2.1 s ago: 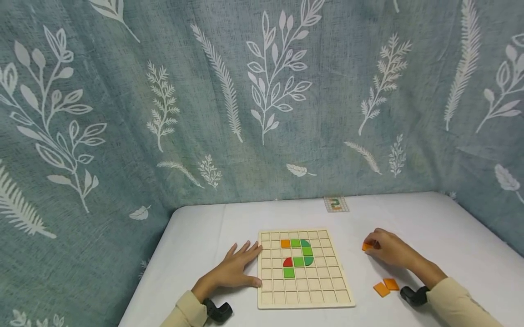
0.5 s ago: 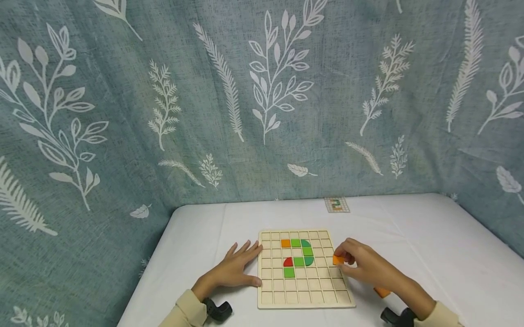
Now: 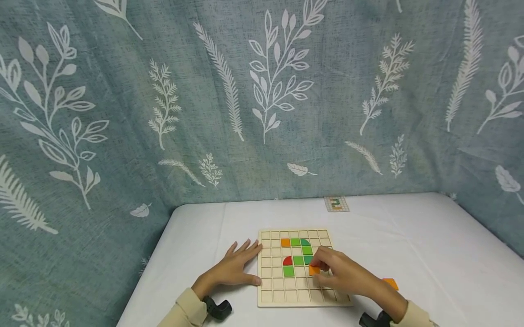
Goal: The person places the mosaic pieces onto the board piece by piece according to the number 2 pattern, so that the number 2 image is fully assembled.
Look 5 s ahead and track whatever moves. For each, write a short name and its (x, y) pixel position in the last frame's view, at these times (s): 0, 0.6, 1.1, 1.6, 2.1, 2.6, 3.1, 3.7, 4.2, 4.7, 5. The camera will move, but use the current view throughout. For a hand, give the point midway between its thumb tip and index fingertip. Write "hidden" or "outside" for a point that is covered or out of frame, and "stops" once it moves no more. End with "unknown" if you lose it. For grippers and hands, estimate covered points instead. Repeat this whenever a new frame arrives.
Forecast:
orange square tile: (314, 271) (298, 282) (293, 283) stops
right hand: (316, 269) (300, 280) (296, 282) (294, 282) (294, 282) (294, 280) (296, 279) (328, 270) (377, 263) (392, 274) (390, 283)

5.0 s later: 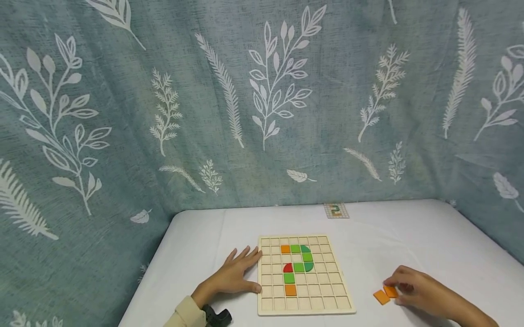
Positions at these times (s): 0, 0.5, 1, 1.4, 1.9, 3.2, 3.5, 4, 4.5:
orange square tile: (391, 292) (391, 291) (391, 288) (382, 277) (353, 280) (303, 287) stops
right hand: (390, 290) (389, 290) (391, 286) (379, 276) (352, 280) (305, 284) stops

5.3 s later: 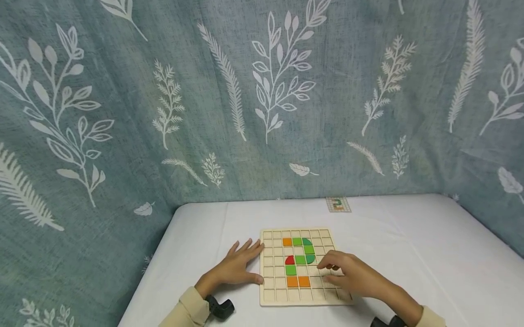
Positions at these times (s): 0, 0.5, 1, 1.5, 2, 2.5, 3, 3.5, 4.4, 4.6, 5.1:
orange square tile: (382, 289) (382, 289) (382, 289) (382, 289) (382, 288) (384, 285) (377, 282) (369, 281) (327, 276) (323, 278) (316, 280)
right hand: (323, 271) (370, 276) (388, 282) (381, 284) (382, 287) (381, 283) (374, 280) (367, 279) (327, 274) (324, 275) (318, 277)

